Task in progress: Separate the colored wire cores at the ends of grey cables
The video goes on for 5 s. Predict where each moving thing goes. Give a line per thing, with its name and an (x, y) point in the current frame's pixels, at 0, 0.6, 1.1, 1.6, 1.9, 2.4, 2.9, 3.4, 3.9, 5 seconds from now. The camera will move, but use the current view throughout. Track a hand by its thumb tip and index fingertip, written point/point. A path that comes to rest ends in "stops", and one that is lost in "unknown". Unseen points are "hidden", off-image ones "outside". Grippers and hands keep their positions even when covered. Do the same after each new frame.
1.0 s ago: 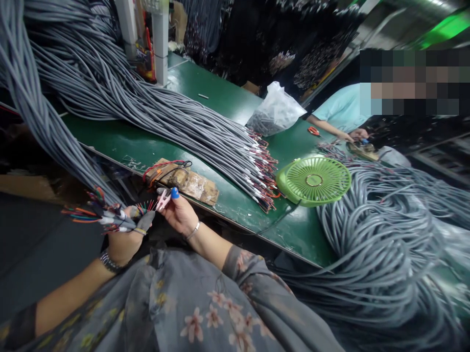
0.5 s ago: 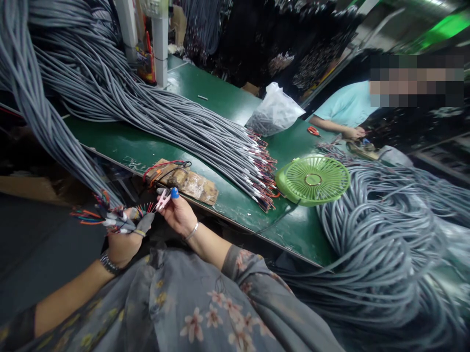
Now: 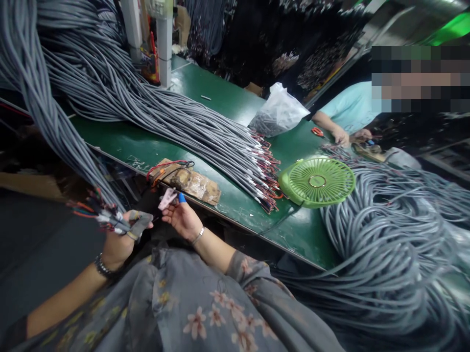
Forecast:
bunch of grey cables with colored wire ends: (69, 147) (73, 159) (70, 159) (75, 167) (71, 167) (69, 159) (76, 156) (70, 153) stops
left hand: (150, 214)/(146, 221) (158, 233)/(160, 224) (156, 235)/(161, 227) (157, 245)/(164, 235) (160, 232)/(154, 233) (132, 233)/(136, 229) (168, 240)/(163, 241) (156, 228)/(147, 239) (156, 232)/(154, 234) (162, 238)/(150, 247)
right hand: (174, 187)/(166, 203) (142, 238)/(151, 234) (132, 246)/(146, 235) (155, 238)/(155, 242) (158, 236)/(151, 236) (157, 231)/(160, 231) (158, 231)/(166, 227) (153, 226)/(161, 222) (145, 223)/(161, 221) (143, 231)/(160, 223)

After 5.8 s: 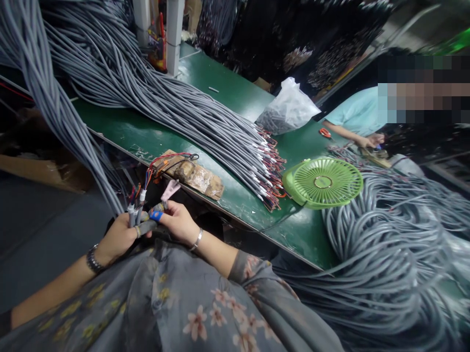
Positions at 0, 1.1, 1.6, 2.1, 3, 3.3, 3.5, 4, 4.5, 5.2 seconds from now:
left hand: (157, 224)/(148, 235) (153, 219)/(146, 231) (165, 214)/(153, 225) (163, 210)/(153, 218) (162, 214)/(151, 223) (160, 215)/(153, 224) (162, 211)/(154, 221) (163, 210)/(156, 221) (157, 214)/(150, 224) (158, 227)/(149, 238)
right hand: (141, 216)/(154, 213) (159, 198)/(164, 208) (168, 179)/(162, 197) (178, 178)/(164, 194) (177, 171)/(163, 190) (167, 181)/(166, 194) (168, 179)/(164, 190) (172, 172)/(162, 184) (169, 181)/(161, 197) (146, 226)/(158, 218)

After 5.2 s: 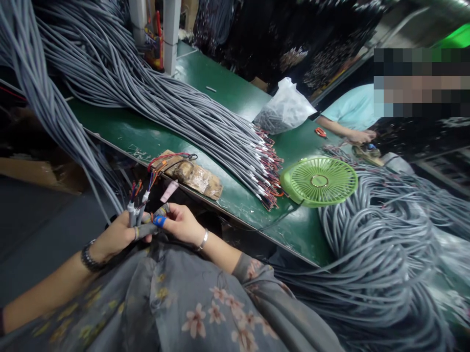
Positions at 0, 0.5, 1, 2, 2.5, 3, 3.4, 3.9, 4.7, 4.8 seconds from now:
left hand: (158, 229)/(148, 239) (156, 215)/(148, 228) (161, 214)/(150, 223) (161, 213)/(152, 223) (162, 209)/(153, 219) (162, 222)/(154, 232) (161, 224)/(153, 234) (167, 222)/(154, 232) (158, 216)/(149, 226) (159, 217)/(150, 227)
right hand: (146, 228)/(157, 219) (164, 202)/(164, 209) (177, 184)/(169, 197) (170, 180)/(164, 192) (171, 173)/(160, 186) (155, 218)/(160, 213) (155, 216)/(158, 214) (146, 216)/(160, 215) (148, 211)/(160, 211) (144, 212)/(158, 211)

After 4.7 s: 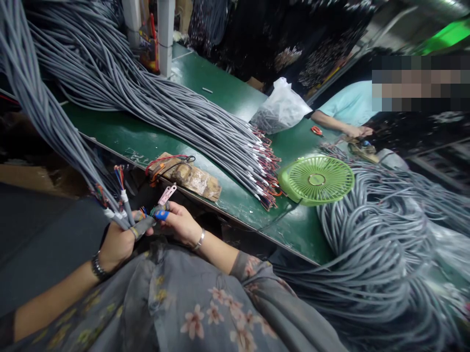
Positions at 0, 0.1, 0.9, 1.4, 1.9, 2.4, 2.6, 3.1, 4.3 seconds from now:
left hand: (156, 220)/(148, 230) (158, 221)/(149, 230) (159, 214)/(152, 224) (159, 219)/(151, 229) (158, 222)/(151, 232) (159, 222)/(151, 232) (159, 227)/(154, 238) (157, 220)/(150, 231) (161, 213)/(152, 224)
right hand: (146, 215)/(158, 214) (143, 216)/(156, 214) (166, 178)/(161, 194) (163, 193)/(160, 208) (152, 216)/(156, 215) (150, 215)/(159, 217) (144, 219)/(158, 219) (159, 209)/(162, 214) (164, 184)/(162, 193)

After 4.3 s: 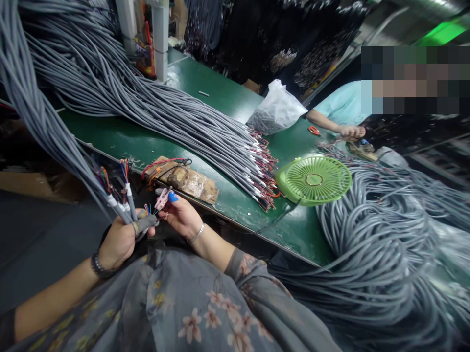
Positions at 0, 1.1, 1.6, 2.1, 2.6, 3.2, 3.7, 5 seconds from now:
left hand: (158, 218)/(150, 229) (159, 218)/(150, 228) (159, 233)/(151, 241) (156, 225)/(148, 235) (151, 226)/(147, 233) (155, 227)/(148, 236) (151, 226)/(150, 235) (161, 220)/(152, 231)
right hand: (162, 188)/(160, 197) (164, 179)/(158, 193) (144, 229)/(154, 224) (148, 226)/(158, 221) (143, 222)/(159, 222) (144, 222)/(151, 221) (144, 224)/(151, 220) (167, 180)/(159, 197)

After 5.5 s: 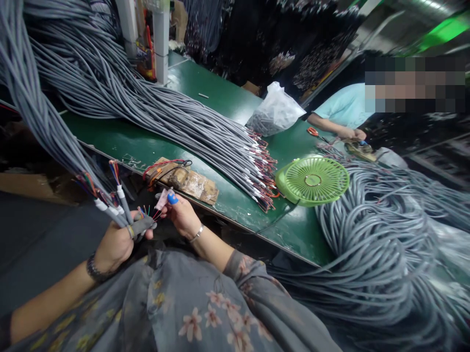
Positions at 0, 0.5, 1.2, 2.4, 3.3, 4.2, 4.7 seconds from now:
right hand: (163, 189)/(163, 203) (164, 186)/(160, 202) (166, 182)/(157, 199) (162, 185)/(159, 200) (165, 180)/(156, 196) (164, 181)/(156, 194) (150, 217)/(157, 219)

